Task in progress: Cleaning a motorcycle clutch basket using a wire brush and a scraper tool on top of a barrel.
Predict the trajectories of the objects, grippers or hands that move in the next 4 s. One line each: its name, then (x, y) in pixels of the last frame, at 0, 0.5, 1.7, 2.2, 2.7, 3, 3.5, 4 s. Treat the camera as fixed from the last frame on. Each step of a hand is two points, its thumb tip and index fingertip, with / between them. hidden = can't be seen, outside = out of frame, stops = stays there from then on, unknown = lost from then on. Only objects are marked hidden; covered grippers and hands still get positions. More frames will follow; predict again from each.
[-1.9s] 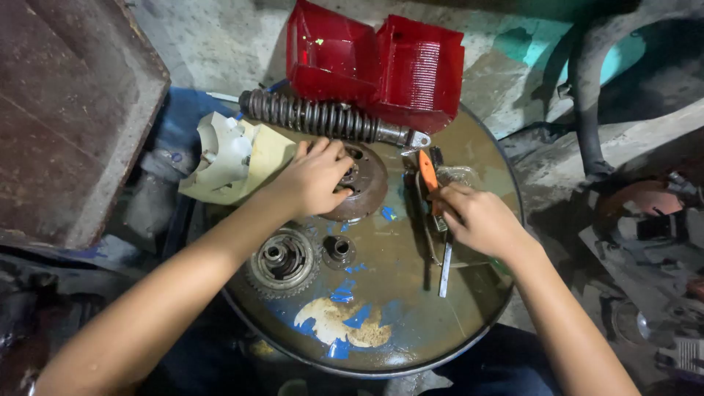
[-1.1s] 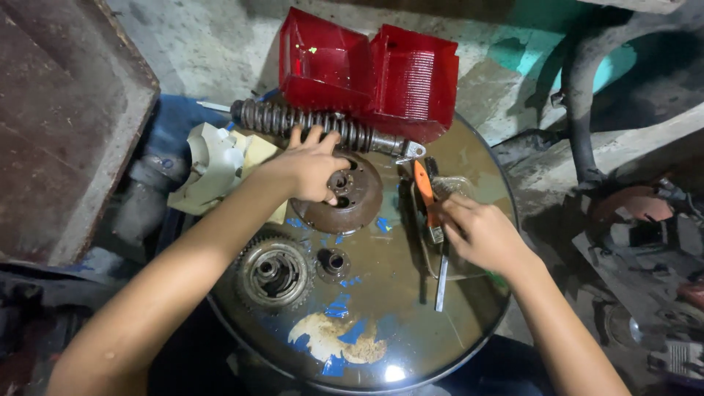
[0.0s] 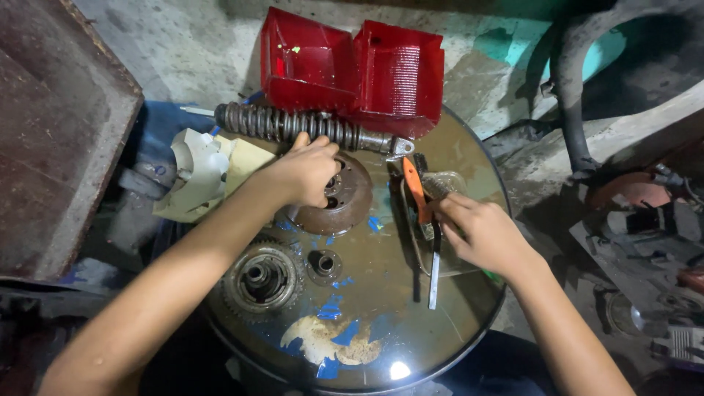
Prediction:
rusty round clutch basket: (333, 195) (334, 195) (354, 216) (345, 211) (326, 219) (326, 219) (326, 219) (336, 217)
small flanged metal hub: (324, 265) (324, 265) (324, 265) (317, 261) (307, 231) (301, 212) (288, 175) (288, 175)
left hand: (323, 204)/(328, 178) (322, 206)/(324, 179) (343, 228)/(350, 199) (348, 192)/(343, 176) (318, 152)/(323, 142) (299, 121)/(313, 102) (294, 124)/(306, 107) (319, 166)/(329, 148)
right hand: (443, 227)/(438, 211) (451, 224)/(446, 210) (403, 256)/(399, 246) (321, 280)/(319, 257) (339, 228)/(344, 204) (292, 174)/(298, 165) (313, 178)/(320, 162) (355, 231)/(360, 194)

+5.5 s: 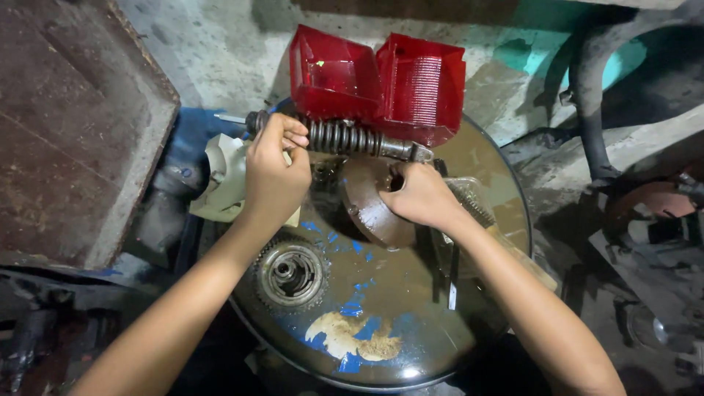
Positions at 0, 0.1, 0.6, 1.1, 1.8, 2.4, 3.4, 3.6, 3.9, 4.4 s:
rusty round clutch basket: (372, 202) (372, 203) (397, 201) (411, 219) (408, 207) (384, 224) (382, 231) (384, 234) (385, 232) (377, 213)
left hand: (291, 149)/(302, 135) (290, 149)/(301, 134) (287, 151)/(299, 138) (295, 155)/(305, 142) (319, 172)/(328, 157) (351, 215)/(363, 162) (365, 204)/(386, 183) (366, 206)/(393, 188) (364, 203)/(387, 184) (357, 196)/(370, 170)
right hand: (378, 197)/(392, 194) (374, 197)/(383, 193) (397, 181)/(395, 176) (415, 196)/(411, 191) (408, 207)/(402, 205) (388, 211)/(387, 213) (384, 217)/(399, 227) (387, 226)/(384, 224) (418, 198)/(410, 208) (417, 220)/(431, 213)

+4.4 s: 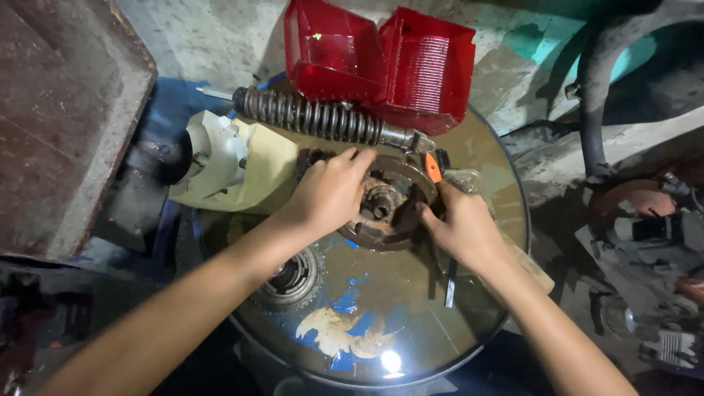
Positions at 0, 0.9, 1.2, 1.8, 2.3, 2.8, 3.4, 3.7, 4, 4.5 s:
rusty round clutch basket: (383, 205) (369, 228) (366, 229) (364, 227) (363, 224) (366, 224) (388, 238) (386, 235) (374, 228) (365, 225)
orange-handled paintbrush: (435, 173) (435, 173) (435, 173) (435, 173) (435, 173) (439, 181) (465, 174) (481, 175) (493, 174) (448, 219)
left hand: (356, 184)/(371, 156) (351, 199)/(360, 183) (354, 204)/(358, 184) (350, 196)/(346, 188) (351, 195)/(343, 190) (353, 191)/(342, 180) (395, 206)/(397, 192) (389, 205)/(391, 193) (369, 190)/(371, 179) (343, 189)/(345, 168)
right hand: (418, 210)/(433, 204) (408, 221)/(416, 200) (443, 211)/(442, 197) (494, 210)/(484, 199) (450, 192)/(461, 181) (419, 167)/(440, 168) (436, 152)/(453, 145) (446, 151)/(461, 144) (455, 168)/(473, 163) (412, 214)/(419, 215)

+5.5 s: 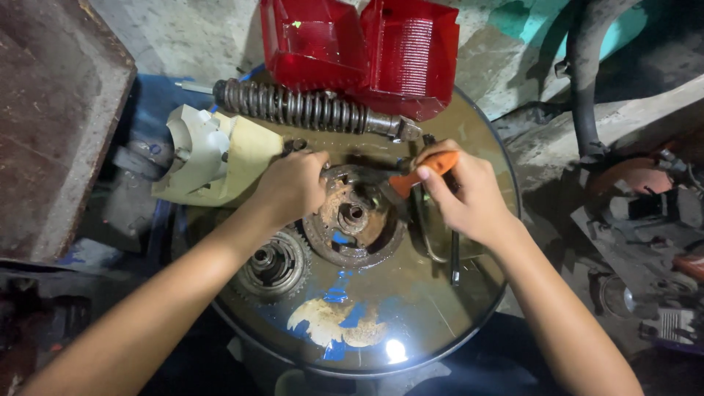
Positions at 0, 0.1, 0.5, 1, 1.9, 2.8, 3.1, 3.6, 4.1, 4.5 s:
orange-handled paintbrush: (414, 178) (402, 177) (347, 225) (374, 189) (369, 201) (376, 197) (376, 198) (378, 206) (405, 185) (371, 204)
left hand: (322, 183)/(327, 169) (319, 176)/(326, 170) (318, 170)/(319, 168) (321, 171)/(322, 171) (325, 165)/(322, 173) (323, 163)/(321, 173) (328, 164)/(324, 174) (330, 164)/(326, 167) (325, 174)/(329, 170) (324, 166)/(329, 164)
right hand: (421, 171)/(425, 176) (413, 179)/(415, 177) (362, 237)/(365, 244) (387, 194)/(384, 188) (375, 204)/(379, 203) (391, 182)/(384, 187) (389, 184)/(381, 191) (389, 191)/(381, 194) (409, 184)/(414, 190) (379, 224)/(376, 213)

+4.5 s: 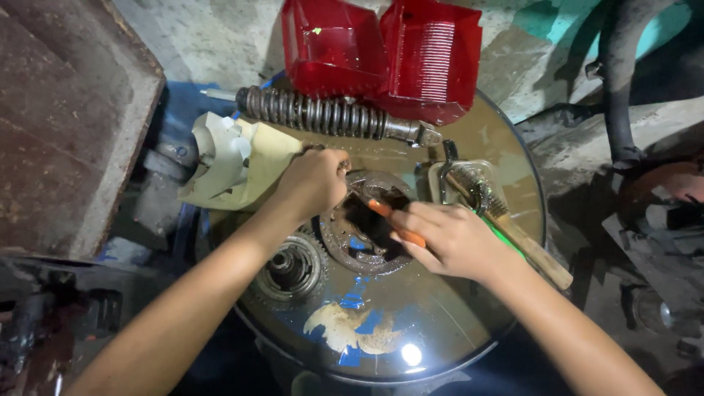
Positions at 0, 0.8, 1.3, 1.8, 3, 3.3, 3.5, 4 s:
orange-handled paintbrush: (389, 216) (403, 212) (426, 206) (392, 225) (510, 200) (493, 204) (481, 205) (446, 168)
left hand: (343, 173)/(349, 171) (344, 171)/(349, 158) (343, 167)/(348, 176) (354, 146)/(344, 156) (350, 150)/(338, 169) (355, 158)/(342, 167) (357, 158)/(342, 164) (351, 156)/(337, 157)
right hand: (397, 235)/(394, 224) (398, 226)/(391, 213) (416, 215)/(411, 212) (389, 243)/(386, 241) (503, 182)/(510, 188) (471, 180)/(482, 193) (462, 178)/(474, 185) (493, 285)/(516, 291)

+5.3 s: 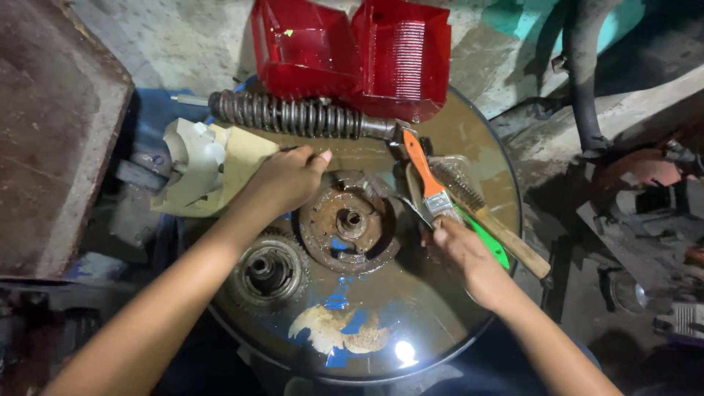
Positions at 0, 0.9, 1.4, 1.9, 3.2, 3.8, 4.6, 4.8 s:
thin black wire brush: (420, 215) (389, 196) (384, 187) (375, 195) (381, 191) (381, 184) (378, 184) (376, 193)
left hand: (327, 154)/(315, 159) (323, 161)/(314, 168) (324, 190)/(323, 184) (320, 189)/(323, 174) (320, 187)/(325, 173) stops
right hand: (431, 234)/(422, 236) (402, 193)/(398, 195) (395, 188)/(395, 190) (386, 196)/(385, 201) (387, 187)/(397, 195) (387, 184)/(402, 184) (378, 186)/(393, 181) (380, 193)/(398, 198)

